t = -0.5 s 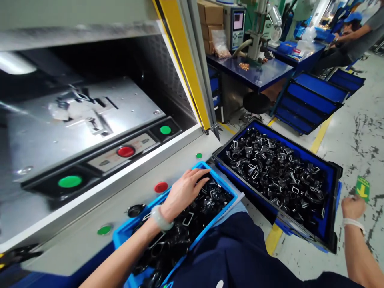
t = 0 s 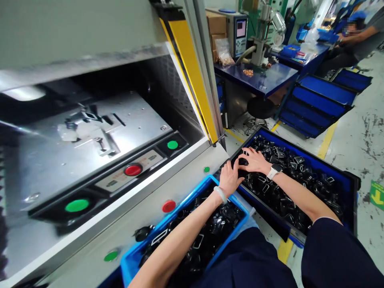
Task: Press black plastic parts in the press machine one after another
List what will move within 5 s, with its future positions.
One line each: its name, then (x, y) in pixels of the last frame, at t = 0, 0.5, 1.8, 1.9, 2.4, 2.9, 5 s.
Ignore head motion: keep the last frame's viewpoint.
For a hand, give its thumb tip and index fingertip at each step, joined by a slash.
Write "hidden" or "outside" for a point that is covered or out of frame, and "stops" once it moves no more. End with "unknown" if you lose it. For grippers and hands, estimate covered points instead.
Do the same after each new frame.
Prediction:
black plastic part: (143, 233) (143, 233) (143, 233) (143, 233) (143, 233) (143, 233) (151, 222)
left hand: (246, 179)/(239, 164) (265, 182)/(263, 162) (244, 187)/(243, 184) (244, 187)/(243, 185) (244, 187)/(244, 185) (258, 191)/(261, 187) (156, 220)/(149, 213)
right hand: (237, 167)/(239, 158) (260, 166)/(261, 159) (268, 169)/(267, 163) (275, 172)/(274, 166) (308, 183)/(311, 176) (269, 199)/(263, 181) (263, 167)/(267, 161)

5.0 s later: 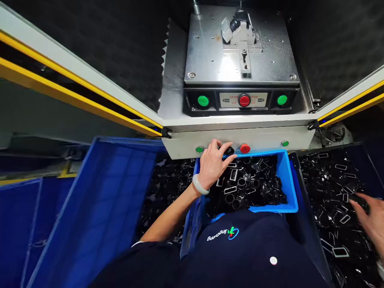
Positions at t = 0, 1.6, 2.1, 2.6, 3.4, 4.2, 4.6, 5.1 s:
black plastic part: (239, 19) (239, 19) (272, 68) (308, 120) (318, 154) hidden hidden hidden
black plastic part: (227, 150) (234, 128) (219, 32) (239, 17) stops
black plastic part: hidden hidden hidden hidden hidden (259, 164) (239, 153) (238, 152)
left hand: (235, 154)/(231, 144) (232, 132)/(234, 124) (215, 27)/(214, 29) (228, 41)/(226, 34) (220, 148)/(226, 142) (257, 165)/(261, 164) (239, 149)/(239, 154) (231, 144)/(237, 150)
right hand: (345, 191)/(348, 188) (241, 131)/(245, 135) unknown

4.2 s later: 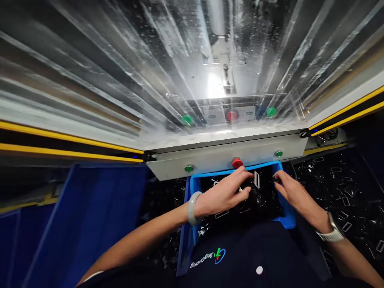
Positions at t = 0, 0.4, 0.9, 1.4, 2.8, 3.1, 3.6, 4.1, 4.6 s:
black plastic part: (216, 31) (216, 31) (216, 31) (216, 31) (294, 129) (287, 155) hidden hidden hidden
black plastic part: (252, 181) (230, 174) (228, 173) (226, 166) (218, 30) stops
left hand: (249, 185)/(254, 182) (228, 171)/(229, 174) (219, 167)/(227, 170) (214, 163)/(225, 161) (210, 35)/(209, 34) (190, 166)/(188, 157) (218, 169)/(221, 166) (259, 183)/(261, 186) (244, 186)/(247, 176)
right hand: (275, 182)/(272, 180) (277, 170)/(275, 168) (274, 179)/(265, 177) (248, 170)/(249, 165) (280, 128)/(284, 121) (283, 153)/(281, 151) (312, 163)/(317, 155) (270, 185)/(269, 188) (283, 179)/(285, 176)

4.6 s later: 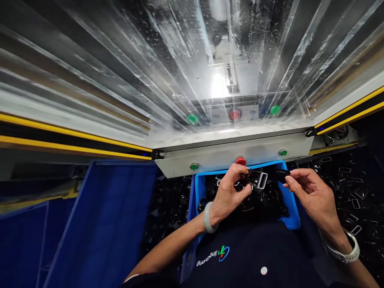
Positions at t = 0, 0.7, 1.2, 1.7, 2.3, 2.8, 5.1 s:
black plastic part: (220, 30) (220, 30) (218, 17) (298, 123) (289, 152) hidden hidden
black plastic part: (254, 180) (249, 160) (203, 43) (221, 29) (221, 29) hidden (304, 130)
left hand: (247, 184)/(250, 174) (248, 168)/(248, 153) (195, 37)/(193, 39) unknown
right hand: (286, 178)/(289, 174) (255, 161)/(257, 161) (203, 4)/(223, 17) (287, 115)/(290, 110) (284, 150)/(284, 152) (276, 173)/(275, 170) (292, 131)/(294, 123)

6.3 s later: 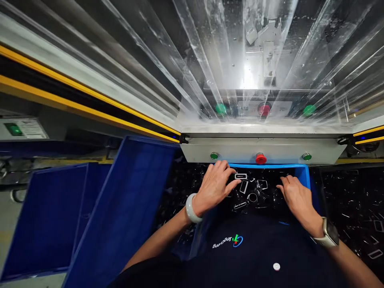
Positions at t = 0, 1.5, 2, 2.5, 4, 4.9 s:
black plastic part: (267, 13) (267, 13) (270, 3) (345, 121) hidden hidden
black plastic part: hidden (259, 165) (236, 39) (269, 3) hidden hidden
black plastic part: hidden hidden hidden hidden (259, 180) (264, 160)
left hand: (239, 181)/(235, 176) (260, 171)/(267, 152) (235, 38)/(233, 41) unknown
right hand: (280, 181)/(279, 184) (260, 160)/(267, 160) (256, 15)/outside (325, 120)/(329, 112) (284, 185)/(282, 185) (270, 160)/(274, 160)

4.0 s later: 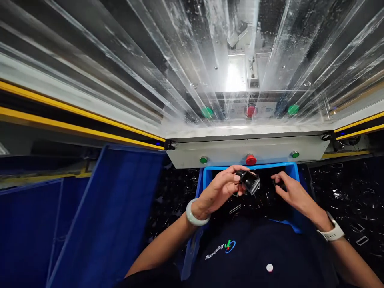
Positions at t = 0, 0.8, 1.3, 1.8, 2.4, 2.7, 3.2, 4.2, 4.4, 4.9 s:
black plastic part: hidden hidden outside (320, 124) (301, 156) hidden hidden hidden hidden hidden
black plastic part: (250, 182) (253, 161) (227, 41) (247, 19) (247, 19) (247, 19) (247, 19) (247, 19) (247, 19) (247, 3)
black plastic part: hidden hidden hidden hidden hidden hidden hidden (262, 173) (254, 155) (225, 31)
left hand: (244, 179)/(250, 173) (256, 166)/(256, 157) (227, 33)/(221, 36) (235, 50)/(231, 28) (202, 156)/(204, 147) (221, 164)/(224, 159) (265, 199)/(264, 197) (261, 174)/(264, 169) (263, 161)/(263, 148) (224, 30)/(219, 30)
right hand: (276, 183)/(275, 184) (258, 160)/(263, 160) (235, 13)/outside (308, 130)/(313, 112) (299, 153)/(296, 153) (335, 164)/(338, 156) (283, 192)/(277, 192) (270, 175)/(268, 176) (265, 155)/(264, 157) (235, 12)/outside

